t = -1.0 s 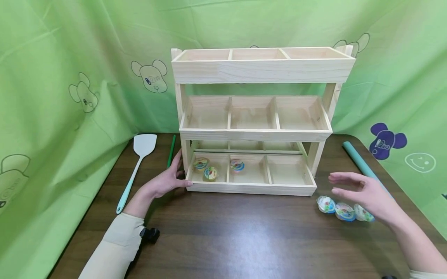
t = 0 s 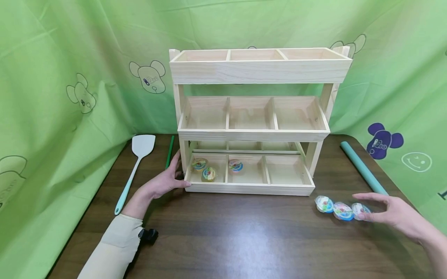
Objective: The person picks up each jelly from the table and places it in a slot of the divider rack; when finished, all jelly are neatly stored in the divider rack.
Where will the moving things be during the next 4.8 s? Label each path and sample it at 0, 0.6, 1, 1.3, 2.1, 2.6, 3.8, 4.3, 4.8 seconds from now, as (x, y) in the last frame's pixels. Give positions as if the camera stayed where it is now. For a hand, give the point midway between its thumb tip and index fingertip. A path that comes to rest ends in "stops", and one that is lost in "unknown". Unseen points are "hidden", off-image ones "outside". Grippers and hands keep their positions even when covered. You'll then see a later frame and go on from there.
small jelly cup with colorful lid: (361, 211) (364, 208) (359, 198) (347, 192) (309, 180) (287, 176) (258, 174) (252, 175) (249, 176)
right hand: (363, 207) (366, 208) (364, 197) (352, 191) (312, 180) (289, 176) (258, 176) (253, 176) (250, 177)

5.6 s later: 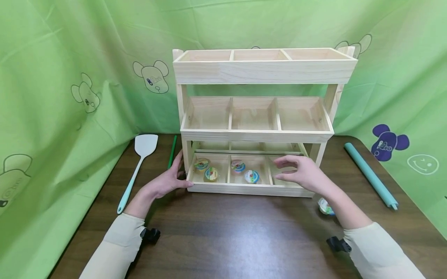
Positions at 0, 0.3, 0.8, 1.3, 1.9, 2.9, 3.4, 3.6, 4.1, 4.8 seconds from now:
small jelly cup with pink and blue lid: (346, 214) (346, 214) (346, 214) (346, 214) (347, 214) (346, 202) (332, 189) (324, 184) (306, 176) (288, 169)
right hand: (279, 170) (297, 173) (326, 186) (345, 200) (347, 211) (348, 201) (333, 188) (326, 183) (307, 176) (289, 171)

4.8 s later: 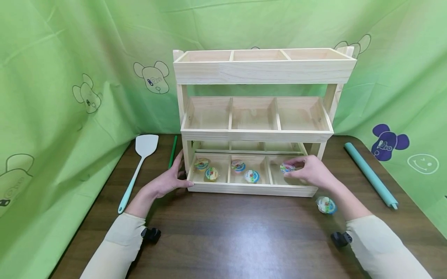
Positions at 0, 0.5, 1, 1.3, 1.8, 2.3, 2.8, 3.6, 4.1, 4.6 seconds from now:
small jelly cup with pink and blue lid: (288, 168) (280, 168) stops
small jelly cup with colorful lid: (326, 205) (326, 205) (326, 205) (326, 205) (326, 205) (326, 205) (326, 205) (326, 206) (327, 204) (331, 194)
right hand: (289, 171) (281, 169) (277, 169) (277, 168) (288, 167) (310, 173) (328, 189) (326, 205) (328, 206) (333, 194)

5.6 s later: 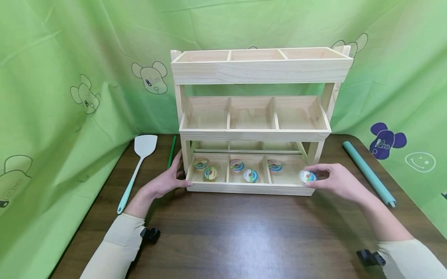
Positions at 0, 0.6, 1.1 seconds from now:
small jelly cup with colorful lid: (307, 177) (297, 175) (293, 175)
right hand: (310, 178) (299, 177) (294, 177)

